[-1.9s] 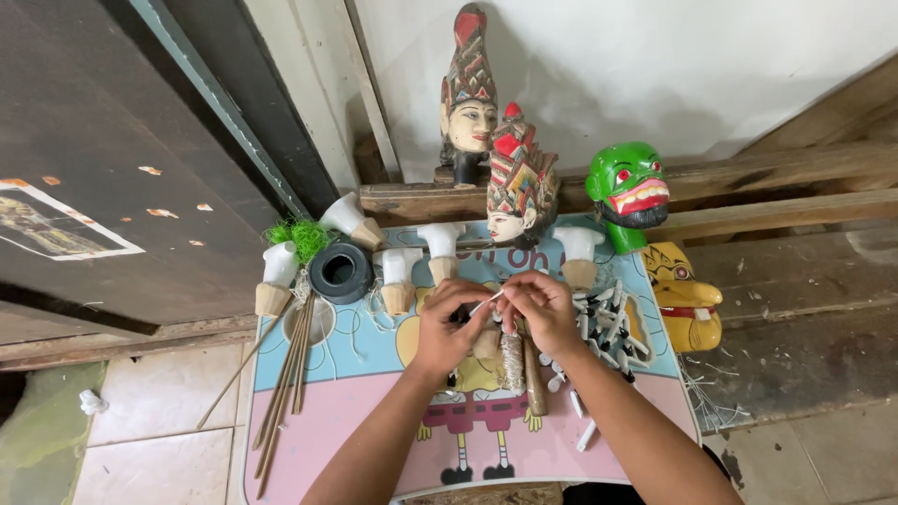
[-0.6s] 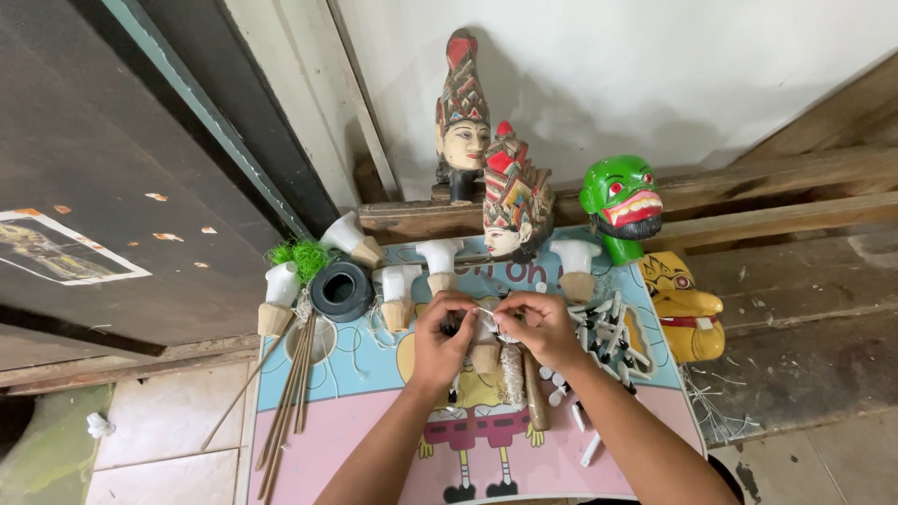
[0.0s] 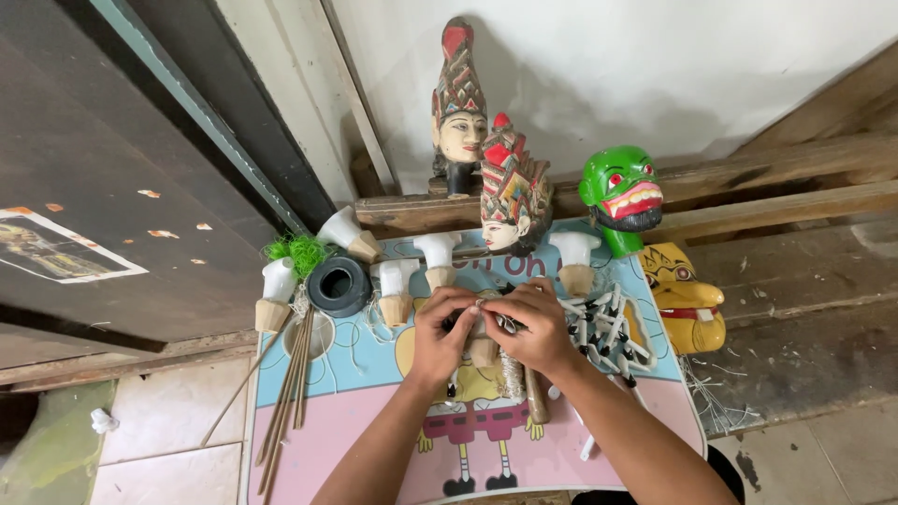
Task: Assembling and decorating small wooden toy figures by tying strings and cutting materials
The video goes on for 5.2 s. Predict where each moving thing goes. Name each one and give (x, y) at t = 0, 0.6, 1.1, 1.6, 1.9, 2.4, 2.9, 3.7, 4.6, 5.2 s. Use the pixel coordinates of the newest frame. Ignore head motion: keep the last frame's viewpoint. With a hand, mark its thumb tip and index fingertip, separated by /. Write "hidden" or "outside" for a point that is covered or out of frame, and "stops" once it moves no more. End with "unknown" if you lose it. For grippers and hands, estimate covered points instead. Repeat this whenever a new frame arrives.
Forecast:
right hand: (484, 305)/(482, 306) (485, 305)/(485, 306) (486, 301)/(488, 293) (487, 304)/(488, 300) (492, 300)/(489, 298) (490, 305)/(487, 303) (487, 302)/(484, 300) (484, 306)/(479, 302) (514, 297)/(507, 278) (493, 294)/(497, 294)

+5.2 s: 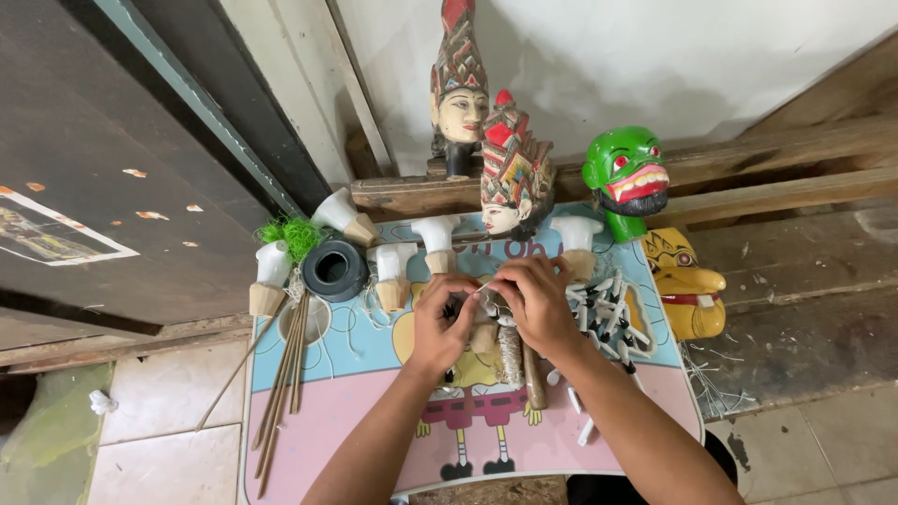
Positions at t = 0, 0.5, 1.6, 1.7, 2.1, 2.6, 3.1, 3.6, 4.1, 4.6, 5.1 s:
small white and black puppet arm with string: (484, 289) (489, 292) (502, 291) (502, 291) (490, 283) (477, 288) stops
right hand: (493, 280)/(497, 279) (498, 288)/(498, 297) (513, 286)/(509, 293) (513, 286)/(509, 294) (500, 279)/(495, 284) (482, 291)/(480, 289) (486, 286)/(478, 286) (486, 286)/(477, 290) (484, 287)/(486, 281) stops

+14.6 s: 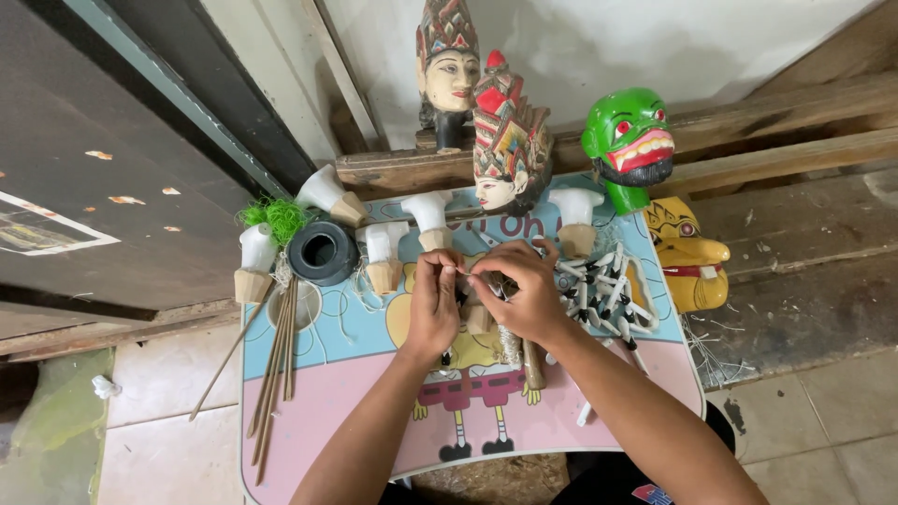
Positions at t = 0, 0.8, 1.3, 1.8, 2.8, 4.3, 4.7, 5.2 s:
small white and black puppet arm with string: (488, 283) (489, 286) (481, 280) (472, 279) (473, 270) (448, 269) (449, 271) (450, 277)
left hand: (447, 266)/(456, 267) (448, 266)/(459, 270) (439, 263)/(448, 263) (427, 264)/(435, 263) (426, 256)/(411, 256) (395, 263)/(393, 264) stops
right hand: (474, 275)/(474, 271) (473, 279)/(474, 277) (479, 287)/(469, 265) (479, 275)/(478, 270) (498, 276)/(490, 266) (556, 231)/(540, 232) (611, 219)/(598, 219) (513, 225)/(499, 231)

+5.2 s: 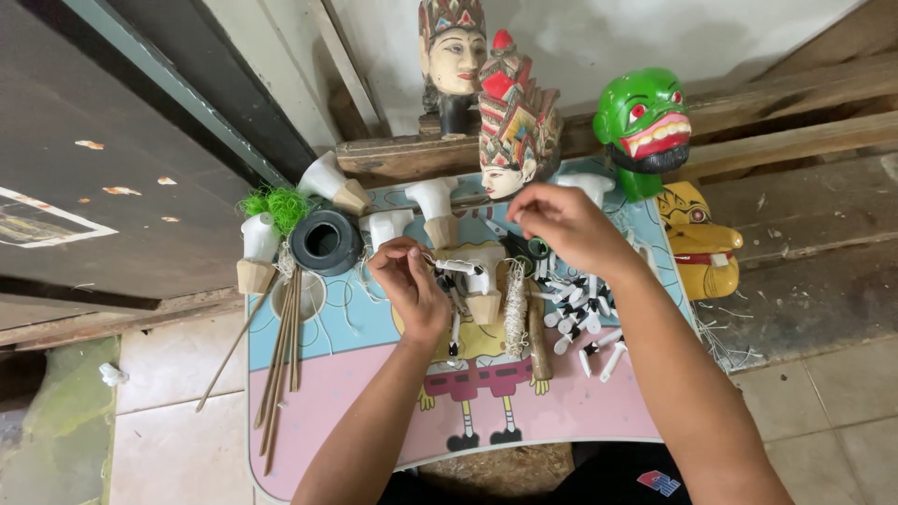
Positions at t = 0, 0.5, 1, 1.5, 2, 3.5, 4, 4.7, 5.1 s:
small white and black puppet arm with string: (457, 267) (461, 267) (461, 266) (465, 266) (471, 257) (484, 249) (487, 253) hidden hidden
black-handled scissors: (523, 247) (523, 247) (523, 247) (523, 247) (522, 245) (526, 277) (498, 293) (490, 289) (491, 287)
left hand: (407, 252)/(405, 255) (414, 251)/(409, 255) (415, 249)/(410, 255) (415, 251)/(410, 256) (415, 251)/(407, 255) (438, 251)/(414, 257) (438, 251)/(410, 260) (441, 258)/(415, 267) (443, 257)/(417, 267)
right hand: (524, 213)/(508, 219) (507, 231)/(499, 225) (588, 161)/(569, 178) (532, 260)/(529, 249) (528, 258)/(525, 237) (522, 292)/(511, 297) (497, 295)/(490, 327) (494, 286)/(487, 314) (493, 283)/(486, 312)

